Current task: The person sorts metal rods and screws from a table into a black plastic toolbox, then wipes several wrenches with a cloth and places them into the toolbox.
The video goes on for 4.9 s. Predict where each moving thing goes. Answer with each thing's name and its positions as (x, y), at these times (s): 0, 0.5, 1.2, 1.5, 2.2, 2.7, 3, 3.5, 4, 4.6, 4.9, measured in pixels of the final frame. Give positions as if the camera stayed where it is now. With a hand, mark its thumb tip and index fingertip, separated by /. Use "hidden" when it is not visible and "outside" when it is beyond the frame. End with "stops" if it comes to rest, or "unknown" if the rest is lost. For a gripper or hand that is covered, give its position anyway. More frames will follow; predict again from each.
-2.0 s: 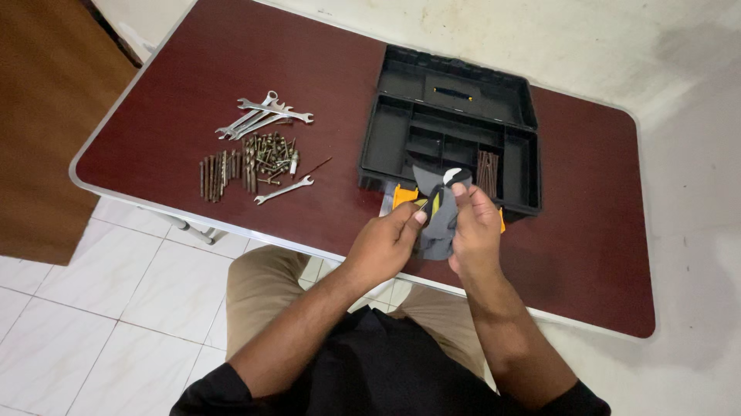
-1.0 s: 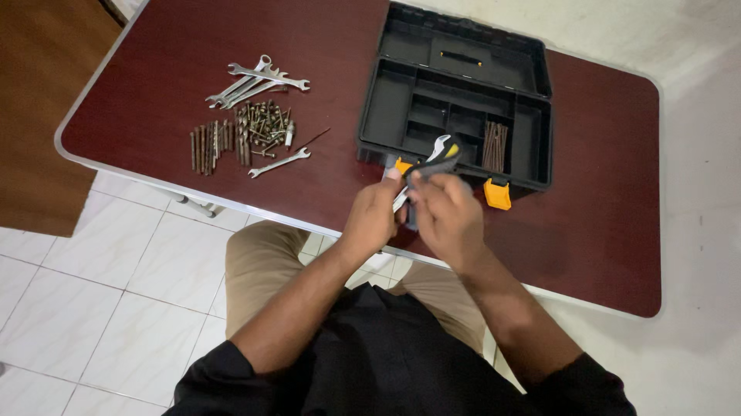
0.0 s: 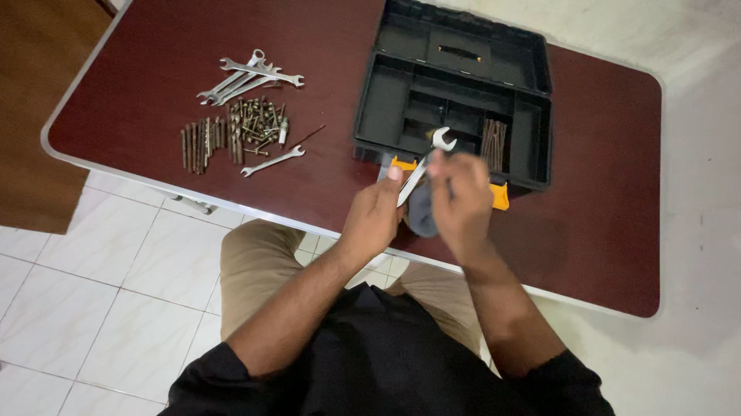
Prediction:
large silver open-end wrench: (416, 176) (410, 169) (414, 162) (420, 167) (418, 175) (382, 161) (381, 155) (380, 146) (368, 140) (377, 148) (390, 145)
gray and yellow cloth: (426, 202) (417, 205) (411, 217) (420, 213) (425, 220) (411, 235) (407, 230) (407, 233) (417, 225) (408, 218) (424, 209)
left hand: (394, 169)/(414, 194) (379, 162)/(411, 177) (407, 173)/(404, 181) (413, 184)/(405, 191) (408, 164)/(397, 151) (371, 116)/(381, 120) (368, 108)/(381, 114) (373, 118)/(385, 108) (373, 126)/(373, 125) (379, 124)/(378, 125) (360, 123)/(375, 116)
right hand: (432, 165)/(435, 161) (413, 173)/(419, 171) (421, 171)/(415, 173) (428, 168)/(422, 171) (422, 179)/(415, 182) (394, 208)/(396, 211) (392, 199)/(392, 204) (407, 192)/(397, 195) (434, 173)/(424, 186) (417, 172)/(423, 190) (451, 160)/(446, 184)

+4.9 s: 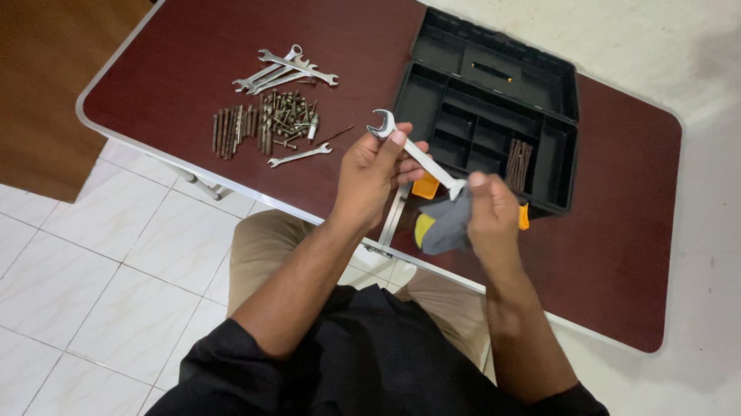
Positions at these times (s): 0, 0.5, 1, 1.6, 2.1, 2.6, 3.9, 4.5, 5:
large silver open-end wrench: (420, 158) (432, 172) (430, 175) (426, 185) (425, 201) (430, 205) (439, 194) (447, 202) (440, 200)
gray and yellow cloth: (445, 224) (452, 173) (442, 169) (443, 207) (437, 228) (446, 220) (480, 205) (476, 206) (457, 192)
left hand: (395, 133)/(408, 128) (416, 152)/(442, 151) (408, 156)/(434, 153) (432, 178)/(445, 176) (436, 183)/(435, 183) (445, 196)/(442, 191) (432, 203)/(421, 211) (443, 212)/(425, 218) (433, 222)/(425, 212)
right hand: (477, 178)/(469, 201) (436, 182)/(439, 169) (436, 185)/(438, 170) (443, 171)/(447, 152) (453, 177)/(450, 169) (462, 178)/(458, 164) (499, 168)/(507, 169) (492, 167)/(498, 170) (442, 207)/(441, 191)

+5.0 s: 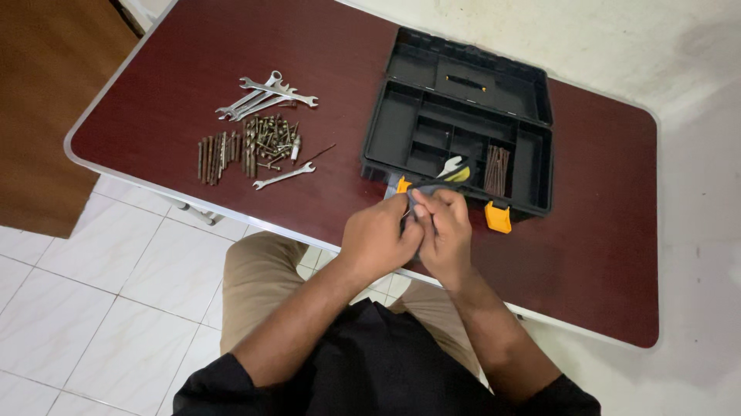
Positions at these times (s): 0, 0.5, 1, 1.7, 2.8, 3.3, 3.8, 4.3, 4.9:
large silver open-end wrench: (418, 199) (419, 198) (427, 185) (428, 186) (418, 190) (423, 198) (424, 206) (429, 208) (413, 188)
gray and yellow cloth: (434, 191) (437, 208) (425, 234) (429, 228) (413, 227) (469, 200) (445, 211) (436, 218) (469, 235)
left hand: (413, 220)/(405, 211) (409, 232)/(410, 211) (415, 248)/(423, 200) (422, 239)/(421, 203) (399, 198)/(399, 217) (402, 200)/(397, 222) (411, 210)/(409, 230) (418, 217)/(408, 233) (400, 199)/(394, 216)
right hand: (421, 206)/(419, 191) (436, 187)/(436, 175) (411, 224)/(408, 207) (425, 197)/(429, 190) (419, 208)/(421, 199) (484, 163)/(487, 160) (476, 159)/(467, 166) (466, 168)/(458, 179) (474, 197)/(477, 201)

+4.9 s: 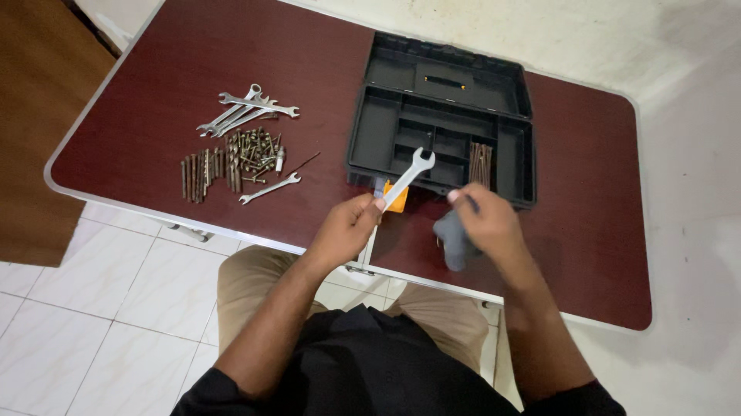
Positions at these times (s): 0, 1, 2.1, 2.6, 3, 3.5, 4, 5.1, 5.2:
large silver open-end wrench: (394, 193) (465, 166) (444, 117) (442, 120) (445, 123) (450, 117) stops
left hand: (381, 204)/(378, 222) (426, 204)/(404, 171) (407, 149)/(377, 117) (405, 154)/(376, 124) (405, 155)/(376, 125) (402, 155)/(371, 123) (327, 155)/(303, 133) (233, 139)/(207, 122) (229, 137)/(207, 122)
right hand: (456, 196)/(459, 200) (452, 174)/(453, 160) (447, 128)/(449, 119) (464, 116)/(467, 112) (487, 123)/(485, 122) (480, 148)/(466, 135) (479, 141)/(466, 120) (308, 125)/(303, 116) (306, 118)/(302, 109)

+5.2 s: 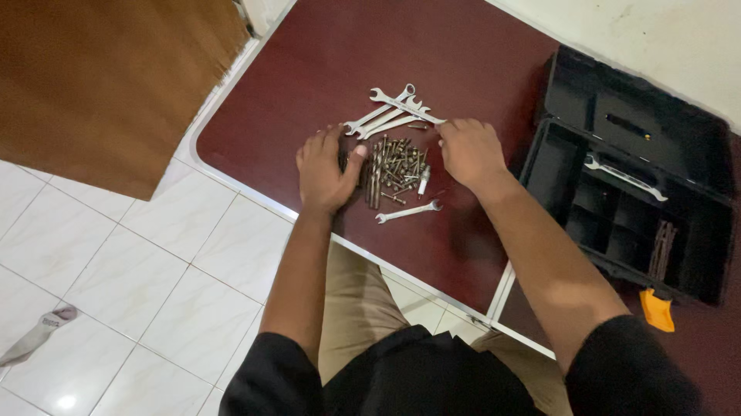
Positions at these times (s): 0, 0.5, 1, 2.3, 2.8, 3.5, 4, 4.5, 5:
gray and yellow cloth: hidden hidden hidden (594, 349) (611, 292) (668, 298) (653, 290) (636, 276) (661, 253)
silver open-end wrench: (409, 109) (426, 120) (478, 195) (587, 259) (641, 325) (653, 330) (661, 333) (669, 314) (696, 261)
left hand: (361, 150)/(340, 125) (358, 152)/(342, 126) (449, 196)/(453, 159) (547, 266)/(554, 258) (588, 318)/(573, 312) (588, 316)/(584, 332) (604, 317)/(583, 332) (603, 305)/(594, 300) (639, 250)/(619, 240)
right hand: (443, 141)/(440, 128) (453, 139)/(457, 136) (498, 196)/(493, 191) (608, 338)/(625, 321) (639, 279)/(627, 267) outside/(715, 271) (723, 279)/(683, 260) (668, 285)/(649, 270) (729, 233)/(712, 223)

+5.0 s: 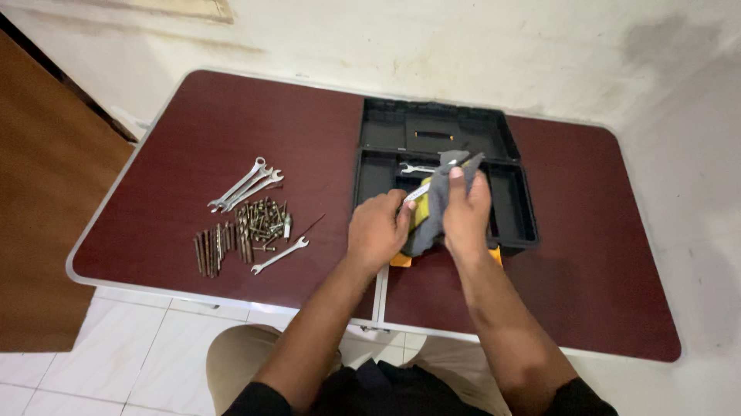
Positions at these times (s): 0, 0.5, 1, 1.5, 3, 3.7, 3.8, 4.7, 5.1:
gray and yellow cloth: (437, 199) (434, 202) (418, 204) (419, 200) (420, 199) (425, 181) (420, 187) (409, 194) (423, 184)
silver open-end wrench: (423, 190) (419, 193) (418, 184) (410, 184) (409, 181) (412, 184) (412, 184) (403, 189) (409, 194)
left hand: (411, 200)/(405, 200) (415, 205)/(411, 203) (408, 204)/(406, 195) (407, 198)/(402, 199) (396, 192)/(399, 197) stops
right hand: (461, 169)/(454, 167) (452, 165)/(443, 169) (428, 166)/(426, 166) (430, 156)/(425, 164) (430, 156)/(424, 158) (440, 139)/(431, 140) (433, 146)/(428, 145) (419, 154)/(407, 155) (445, 143)/(424, 145)

